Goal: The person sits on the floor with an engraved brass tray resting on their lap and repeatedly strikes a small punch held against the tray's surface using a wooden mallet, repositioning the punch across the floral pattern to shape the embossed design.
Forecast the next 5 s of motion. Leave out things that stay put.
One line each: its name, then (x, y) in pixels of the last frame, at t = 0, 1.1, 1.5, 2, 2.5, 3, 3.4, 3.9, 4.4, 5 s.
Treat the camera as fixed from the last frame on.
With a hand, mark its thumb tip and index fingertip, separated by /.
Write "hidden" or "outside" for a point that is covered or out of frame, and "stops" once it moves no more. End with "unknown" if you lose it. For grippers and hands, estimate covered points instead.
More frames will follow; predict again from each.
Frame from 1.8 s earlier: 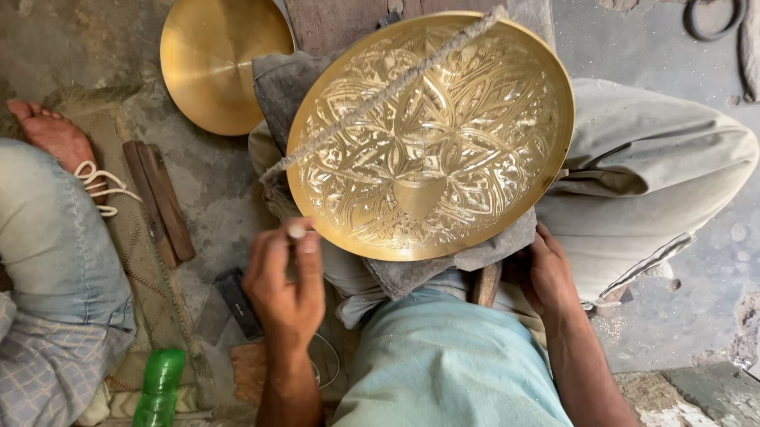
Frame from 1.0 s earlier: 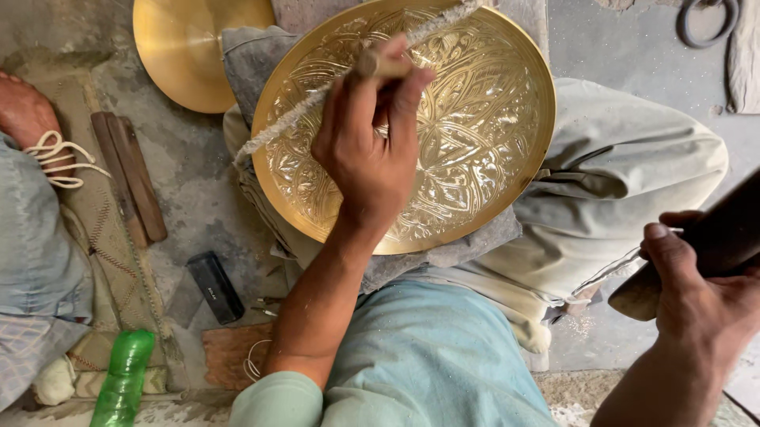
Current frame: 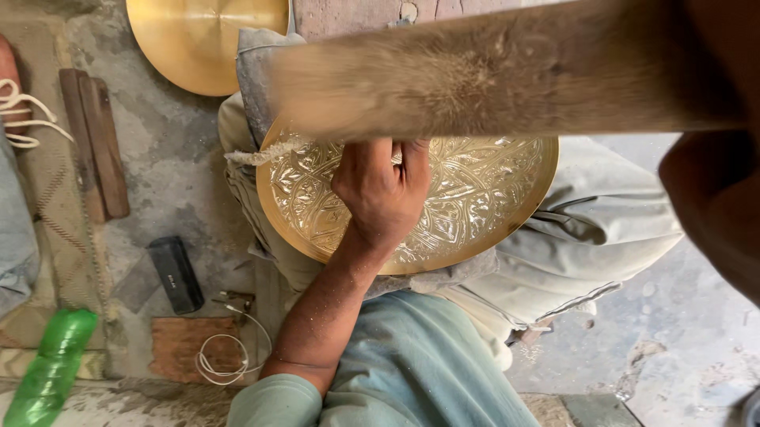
small metal punch: hidden (429, 101) (430, 103) (432, 105) (436, 117) (439, 121) (437, 112) (437, 115) (432, 124) hidden
flat wooden mallet: (534, 74) (496, 43) (488, 55) (508, 50) (496, 53) (509, 61) (675, 51) (682, 53) (521, 52) (517, 97)
left hand: (420, 122)/(406, 119) (451, 113)/(424, 88) (452, 112)/(429, 87) (456, 120)/(430, 101) (454, 125)/(436, 98) (456, 129)/(438, 103) (457, 133)/(434, 102) (454, 137)/(433, 107) (449, 140)/(428, 114) (434, 139)/(414, 128)
right hand: (629, 113)/(662, 86) (629, 106)/(653, 69) (629, 106)/(651, 65) (625, 97)/(643, 54) (621, 88)/(633, 39) (621, 85)/(628, 33) (621, 87)/(623, 31) (622, 84)/(620, 26) (625, 92)/(620, 32) (593, 100)/(591, 46)

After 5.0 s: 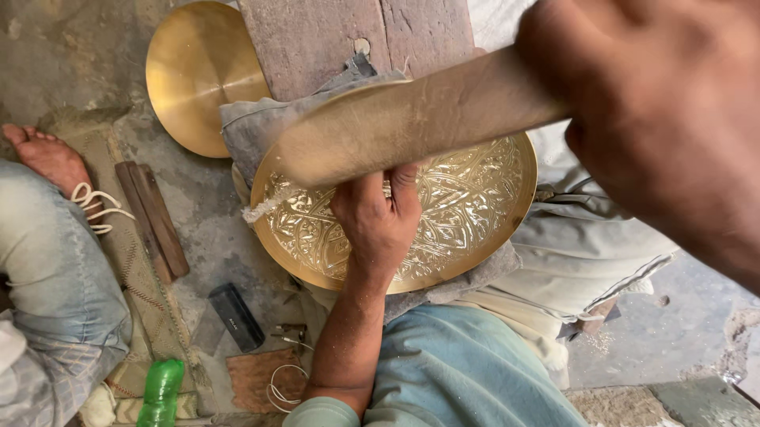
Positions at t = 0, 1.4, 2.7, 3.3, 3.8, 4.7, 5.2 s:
small metal punch: hidden hidden (350, 263) (454, 230) (459, 240) stops
flat wooden mallet: (457, 109) (466, 112) (687, 210) (661, 200) (565, 236) (625, 225) (569, 241)
left hand: (419, 153)/(399, 147) (427, 159)/(414, 148) (373, 268)/(358, 253) (472, 254)/(456, 234) (469, 261)/(459, 235) (466, 263)/(457, 241) (463, 265)/(459, 240)
right hand: (554, 85)/(529, 35) (584, 125)/(583, 78) (610, 241)/(625, 242) (624, 256)/(675, 210) (635, 259)/(624, 191) (632, 280)/(639, 217) (631, 279)/(636, 230)

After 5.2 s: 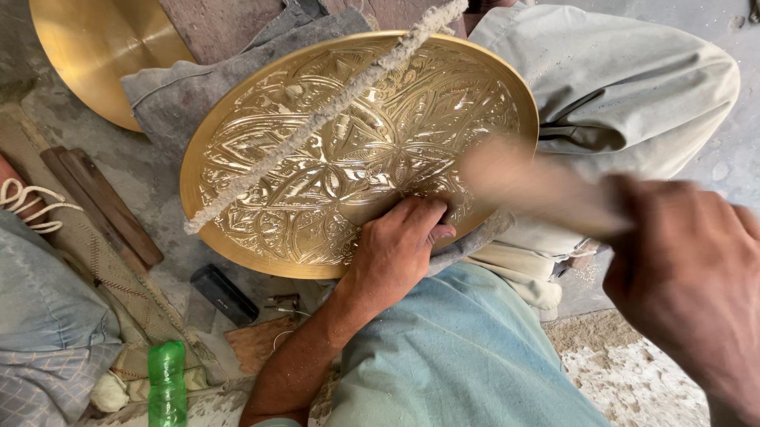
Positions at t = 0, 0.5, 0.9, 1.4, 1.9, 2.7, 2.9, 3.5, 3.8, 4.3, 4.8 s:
small metal punch: (452, 206) (450, 217) (386, 217) (393, 223) (402, 221) (406, 219) (404, 221) (394, 225) (389, 228) hidden hidden
flat wooden mallet: (564, 196) (556, 209) (608, 191) (517, 146) (410, 192) (412, 174) (436, 184) (450, 185) (449, 159) (413, 205) (418, 197)
left hand: (452, 230)/(446, 206) (451, 232)/(448, 207) (413, 230)/(398, 209) (424, 222)/(398, 217) (426, 219)/(403, 216) (430, 216)/(405, 220) (430, 218)/(404, 213) (429, 217)/(404, 208) (416, 229)/(394, 221) stops
right hand: (630, 232)/(638, 180) (622, 238)/(625, 179) (641, 230)/(647, 173) (616, 157)/(533, 96) (480, 159)/(409, 135) (496, 147)/(421, 116) (503, 144)/(432, 108) (525, 164)/(482, 123) (532, 148)/(483, 107) (475, 173)/(412, 144) (484, 165)/(418, 136)

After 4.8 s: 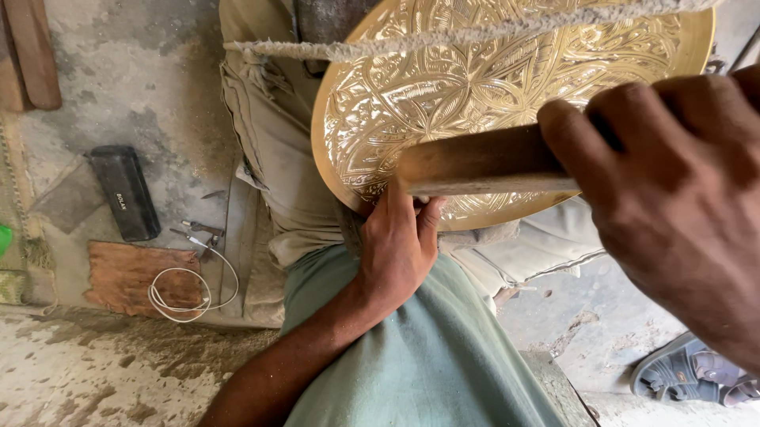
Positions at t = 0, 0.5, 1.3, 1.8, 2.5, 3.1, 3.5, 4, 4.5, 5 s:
flat wooden mallet: (511, 161) (487, 166) (540, 155) (514, 160) (514, 157) (513, 142) (545, 136) (539, 124) (534, 131) (549, 100)
right hand: (592, 156)/(561, 104) (577, 166)/(552, 112) (625, 184)/(608, 121) (614, 172)/(575, 104) (608, 174)/(587, 118) (594, 168)/(571, 129) (587, 170)/(588, 104) (604, 166)/(579, 110) (601, 170)/(605, 109) (599, 162)/(584, 112)

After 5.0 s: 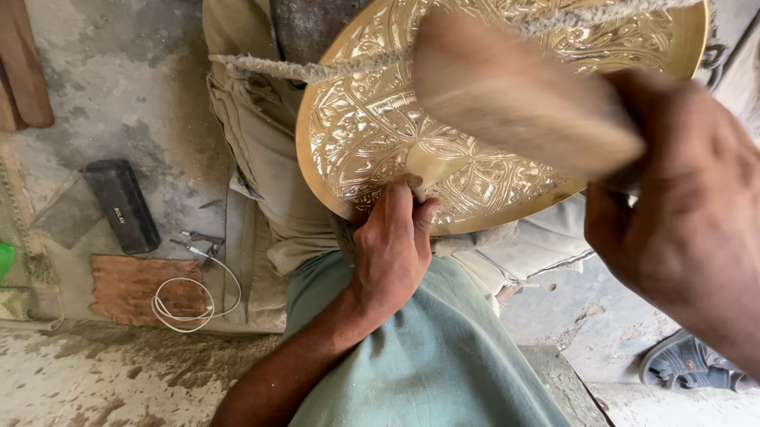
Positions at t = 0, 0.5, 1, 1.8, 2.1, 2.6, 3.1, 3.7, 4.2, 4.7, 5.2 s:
flat wooden mallet: (540, 101) (524, 170) (526, 178) (523, 118) (515, 108) (514, 98) (504, 160) (515, 108) (507, 137) (506, 155) (504, 155)
right hand: (594, 162)/(576, 113) (604, 182)/(591, 114) (608, 194)/(592, 121) (610, 153)/(598, 90) (609, 152)/(567, 85) (593, 149)/(565, 110) (585, 169)/(557, 103) (588, 145)/(572, 86) (593, 161)/(561, 113) (598, 167)/(573, 100) (593, 166)/(574, 110)

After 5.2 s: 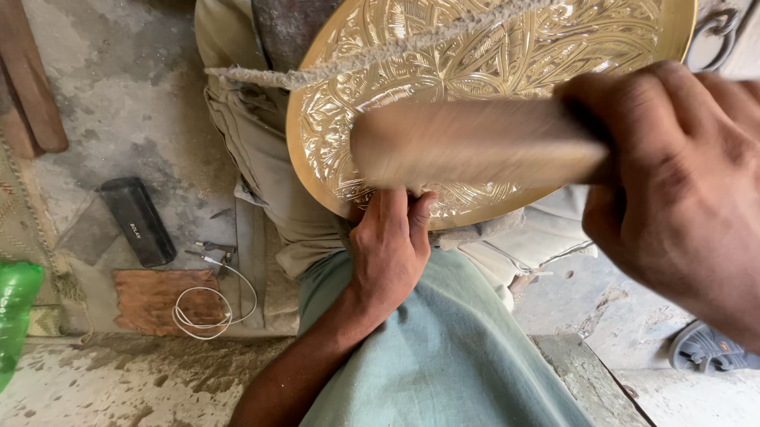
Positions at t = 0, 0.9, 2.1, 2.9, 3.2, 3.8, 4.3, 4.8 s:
small metal punch: (414, 191) hidden (406, 182) (402, 184) (405, 192) (402, 182) (399, 192) (542, 150)
flat wooden mallet: (505, 142) (514, 171) (544, 109) (499, 118) (507, 150) (489, 122) (671, 155) (584, 231)
left hand: (433, 196)/(411, 182) (430, 199)/(414, 186) (427, 194)/(408, 180) (422, 196)/(403, 176) (423, 196)/(401, 173) (419, 194)/(401, 183) (409, 200)/(405, 187) (533, 164)/(515, 151)
right hand: (598, 148)/(574, 91) (596, 168)/(577, 124) (625, 144)/(596, 104) (603, 153)/(567, 105) (600, 144)/(564, 83) (585, 146)/(564, 109) (619, 203)/(650, 175) (551, 239)/(577, 215)

